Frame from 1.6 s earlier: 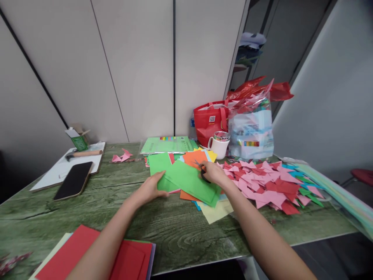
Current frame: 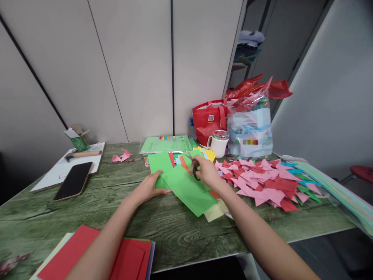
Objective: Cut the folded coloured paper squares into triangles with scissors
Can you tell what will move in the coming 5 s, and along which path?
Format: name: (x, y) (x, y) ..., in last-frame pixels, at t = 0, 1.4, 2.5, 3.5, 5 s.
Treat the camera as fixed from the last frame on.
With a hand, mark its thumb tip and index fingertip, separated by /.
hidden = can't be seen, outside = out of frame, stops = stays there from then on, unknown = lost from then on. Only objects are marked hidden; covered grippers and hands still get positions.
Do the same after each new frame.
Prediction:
black-handled scissors: (194, 164) (177, 186) (201, 158) (196, 161) (176, 185)
green paper sheet: (189, 191) (205, 173) stops
creased green paper square: (160, 166) (163, 170) (169, 163) (167, 159) (154, 142)
left hand: (169, 192)/(163, 172) (162, 183)/(154, 166) (157, 168)/(153, 155) (160, 168)/(162, 161) (138, 156)/(139, 159)
right hand: (191, 171)/(192, 165) (183, 189)/(179, 188) (193, 157)/(194, 155) (186, 163)/(188, 159) (169, 193)/(166, 186)

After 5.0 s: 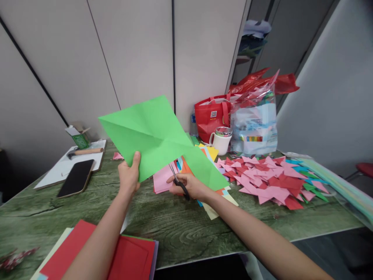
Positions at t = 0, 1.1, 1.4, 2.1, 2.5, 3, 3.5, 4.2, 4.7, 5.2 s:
creased green paper square: (155, 139) (159, 141) stops
left hand: (139, 153)/(140, 156) (145, 156)/(146, 158) (145, 156)/(146, 159) (144, 155)/(146, 159) (144, 155)/(145, 158) (144, 155)/(145, 158) (147, 157)/(148, 161) stops

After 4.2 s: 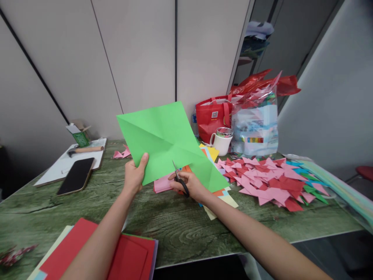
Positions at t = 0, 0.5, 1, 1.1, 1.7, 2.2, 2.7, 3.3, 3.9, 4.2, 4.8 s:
creased green paper square: (162, 142) (162, 141) (161, 141) (161, 141) (162, 141) (165, 143) (169, 145) stops
right hand: (170, 186)/(170, 180) (170, 185)/(171, 181) (171, 183)/(171, 182) (171, 183)/(171, 182) (171, 184)/(172, 183) (171, 186)/(173, 182) (171, 184)/(176, 185) stops

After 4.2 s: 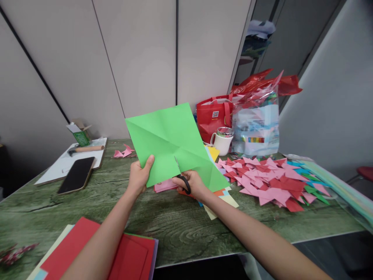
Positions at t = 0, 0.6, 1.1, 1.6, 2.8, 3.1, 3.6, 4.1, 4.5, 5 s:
black-handled scissors: (182, 177) (182, 177) (184, 178) (183, 175) (184, 172) (182, 175) (193, 181) (192, 162) (208, 151) (210, 152)
creased green paper square: (169, 144) (169, 144) (173, 149) (172, 148) (159, 152) (165, 150) (141, 148) (167, 164) (169, 153) (163, 149)
left hand: (155, 158)/(155, 164) (155, 158)/(155, 163) (158, 159)/(158, 165) (159, 159)/(158, 163) (159, 159)/(159, 161) (159, 161)/(160, 159) (146, 154)/(142, 152) (159, 169)/(162, 162) (154, 160)/(154, 161) (150, 156)/(149, 157)
right hand: (172, 181)/(177, 184) (172, 180)/(178, 184) (173, 183)/(172, 178) (176, 178)/(174, 166) (176, 179)/(174, 169) (176, 180)/(177, 171) (197, 196)/(187, 187) (186, 165)/(186, 162) (197, 155)/(202, 148) (201, 152)/(200, 146)

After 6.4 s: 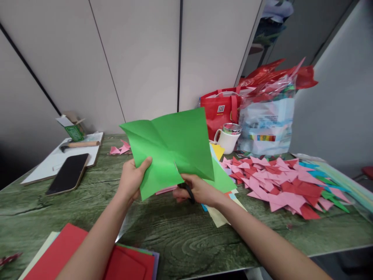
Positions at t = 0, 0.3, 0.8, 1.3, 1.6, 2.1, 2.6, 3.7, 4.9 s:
black-handled scissors: (185, 183) (208, 163) (219, 151) (226, 148) (205, 172) (199, 172) (197, 168) (191, 179) (191, 180)
creased green paper square: (171, 152) (161, 149) (177, 163) (178, 161) (168, 151) (160, 143) (165, 145) (166, 143) (172, 149)
left hand: (155, 159)/(152, 162) (150, 157)/(147, 155) (160, 163)/(161, 164) (159, 162)/(160, 162) (153, 157)/(153, 157) (146, 152)/(145, 150) (152, 154)/(153, 154) (150, 153)/(150, 154) (157, 158)/(156, 159)
right hand: (173, 196)/(171, 189) (198, 175)/(197, 168) (208, 152)/(211, 147) (216, 146)/(220, 142) (201, 180)/(192, 173) (191, 185)/(190, 176) (184, 171)/(187, 163) (187, 186)/(178, 180) (179, 193)/(174, 185)

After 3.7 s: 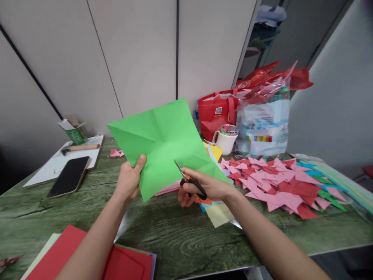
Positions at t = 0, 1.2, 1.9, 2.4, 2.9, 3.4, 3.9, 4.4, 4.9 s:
creased green paper square: (163, 145) (169, 151) (169, 151) (168, 150) (168, 150) (172, 152) stops
left hand: (148, 155)/(149, 156) (154, 160)/(155, 160) (154, 159)/(154, 160) (153, 159)/(154, 160) (152, 159)/(154, 159) (154, 162)/(157, 161) stops
right hand: (184, 187)/(175, 181) (176, 194)/(171, 186) (177, 192)/(176, 186) (179, 193)/(173, 185) (179, 192)/(177, 187) (172, 189)/(168, 178) (171, 191)/(170, 179) (172, 192)/(170, 181) (174, 187)/(172, 180)

